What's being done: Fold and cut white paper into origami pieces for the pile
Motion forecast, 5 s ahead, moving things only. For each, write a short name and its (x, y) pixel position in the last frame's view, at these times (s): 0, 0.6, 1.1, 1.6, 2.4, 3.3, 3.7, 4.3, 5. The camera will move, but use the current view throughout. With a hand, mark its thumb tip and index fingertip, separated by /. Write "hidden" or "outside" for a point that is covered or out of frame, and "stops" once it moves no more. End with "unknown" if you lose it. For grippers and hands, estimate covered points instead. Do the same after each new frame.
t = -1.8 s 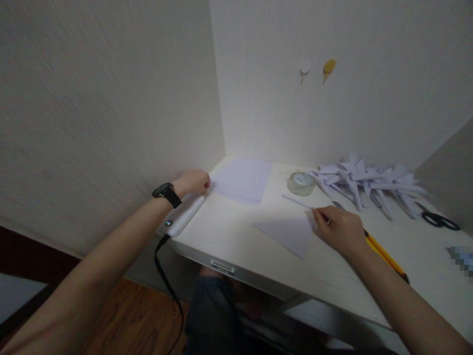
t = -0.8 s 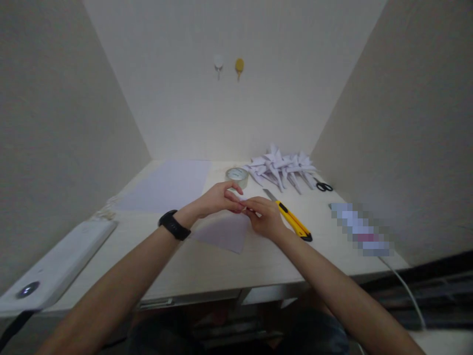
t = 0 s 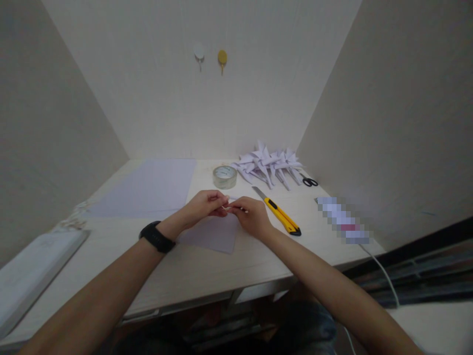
left hand: (232, 201)/(226, 206) (232, 202)/(228, 210) (234, 209)/(230, 212) (231, 209)/(228, 213) (231, 200)/(228, 210) (231, 201)/(230, 214) (231, 203)/(229, 212) (231, 206)/(228, 211) (237, 237)/(235, 222)
right hand: (229, 208)/(227, 211) (234, 204)/(232, 206) (236, 204)/(234, 206) (236, 209)/(230, 211) (237, 205)/(230, 207) (239, 203)/(234, 206) (236, 204)/(233, 206) (235, 205)/(232, 207) (246, 191)/(247, 200)

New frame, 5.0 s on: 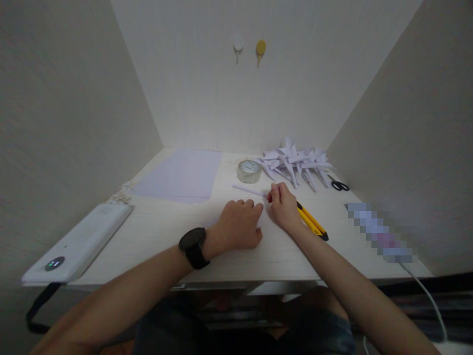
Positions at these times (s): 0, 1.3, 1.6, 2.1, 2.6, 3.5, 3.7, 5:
white paper square with diagonal cuts: hidden (263, 210) (264, 208) (247, 208) (249, 208) (262, 204) (263, 203) (239, 207)
left hand: (259, 229)/(258, 215) (265, 226)/(257, 210) (258, 216)/(257, 207) (250, 191)/(246, 190) (244, 188)/(241, 186) (261, 229)/(264, 190) (264, 222)/(264, 192) (237, 191)/(238, 187)
right hand: (272, 185)/(272, 195) (273, 185)/(272, 191) (276, 183)/(274, 191) (269, 192)/(265, 194) (270, 187)/(268, 195) (278, 180)/(275, 190) (278, 181)/(275, 190) (261, 195)/(262, 201)

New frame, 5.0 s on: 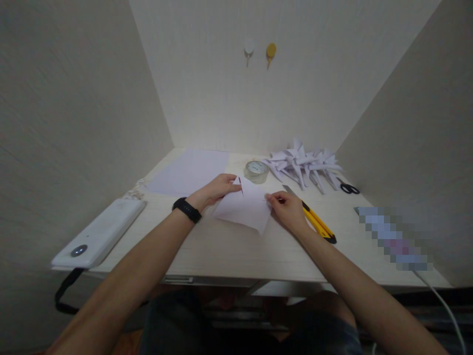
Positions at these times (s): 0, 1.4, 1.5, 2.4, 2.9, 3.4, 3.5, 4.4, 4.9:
white paper square with diagonal cuts: (247, 205) (260, 213) (262, 213) (247, 213) (251, 201) (255, 199) (255, 199) (256, 197) (259, 201)
left hand: (245, 190)/(245, 186) (260, 211)/(260, 204) (260, 206)/(259, 200) (245, 198)/(236, 197) (250, 182)/(252, 184) (254, 181)/(255, 180) (253, 180)/(255, 179) (257, 181)/(256, 183) (263, 193)/(260, 191)
right hand: (268, 195)/(268, 201) (281, 185)/(278, 192) (280, 186)/(276, 193) (261, 204)/(260, 205) (265, 201)/(260, 199) (267, 200)/(261, 201) (268, 200)/(261, 201) (267, 202)/(263, 204) (270, 205)/(265, 210)

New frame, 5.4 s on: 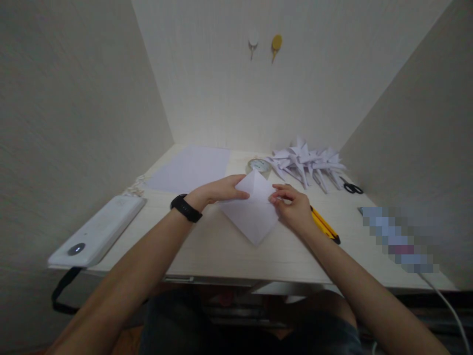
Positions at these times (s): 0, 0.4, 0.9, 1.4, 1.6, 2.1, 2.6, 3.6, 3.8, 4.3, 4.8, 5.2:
white paper square with diagonal cuts: (254, 206) (257, 210) (265, 200) (263, 202) (262, 203) (262, 204) (261, 207) (262, 208) (262, 208) (261, 209) (253, 206) (248, 210)
left hand: (250, 198)/(255, 188) (257, 191)/(255, 186) (269, 206)/(264, 198) (266, 196)/(261, 193) (265, 198)/(264, 198) (264, 199)/(264, 200) (264, 200)/(265, 201) (265, 200)/(264, 200) (265, 201)/(263, 201) (268, 204)/(265, 202) (251, 187)/(254, 188) (243, 193)/(250, 183)
right hand: (272, 198)/(271, 198) (269, 196)/(271, 198) (274, 195)/(278, 195) (272, 196)/(279, 195) (267, 199)/(270, 195) (265, 200)/(269, 202) (267, 200)/(268, 202) (262, 205)/(265, 198) (263, 205)/(266, 198) (264, 202)/(268, 200) (263, 207)/(264, 203) (257, 223)/(255, 219)

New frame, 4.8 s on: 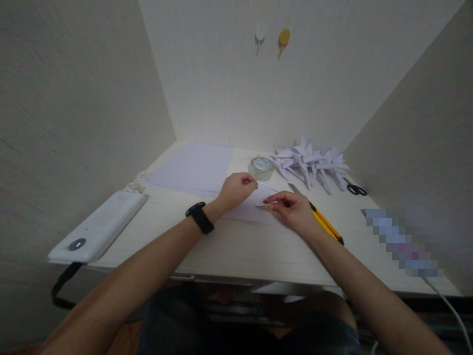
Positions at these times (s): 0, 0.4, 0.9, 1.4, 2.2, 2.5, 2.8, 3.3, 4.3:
white paper square with diagonal cuts: (255, 205) (250, 209) (250, 212) (251, 214) (254, 219) (256, 219) (254, 223) stops
left hand: (254, 186)/(257, 187) (245, 191)/(253, 182) (252, 195)/(258, 188) (253, 198)/(256, 188) (257, 192)/(256, 196) (256, 206)/(252, 197) (254, 211)/(253, 199) (257, 212)/(256, 201) (258, 219)/(253, 190)
right hand: (265, 206)/(266, 203) (259, 223)/(258, 219) (262, 224)/(261, 217) (270, 223)/(265, 212) (274, 215)/(272, 204) (271, 217)/(270, 205) (267, 226)/(266, 215) (265, 228)/(265, 216) (263, 231)/(265, 215)

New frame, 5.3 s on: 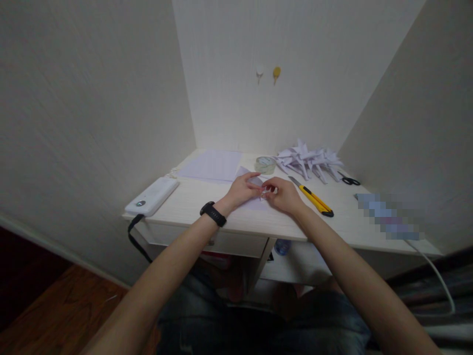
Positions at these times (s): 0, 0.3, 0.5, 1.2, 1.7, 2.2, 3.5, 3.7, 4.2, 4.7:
white paper square with diagonal cuts: (256, 195) (258, 193) (254, 186) (257, 185) (260, 187) stops
left hand: (264, 193)/(262, 175) (259, 187)/(259, 173) (245, 174)/(244, 165) (253, 174)/(255, 172) (258, 178)/(257, 177) (259, 184)/(262, 174) (260, 185)/(262, 176) stops

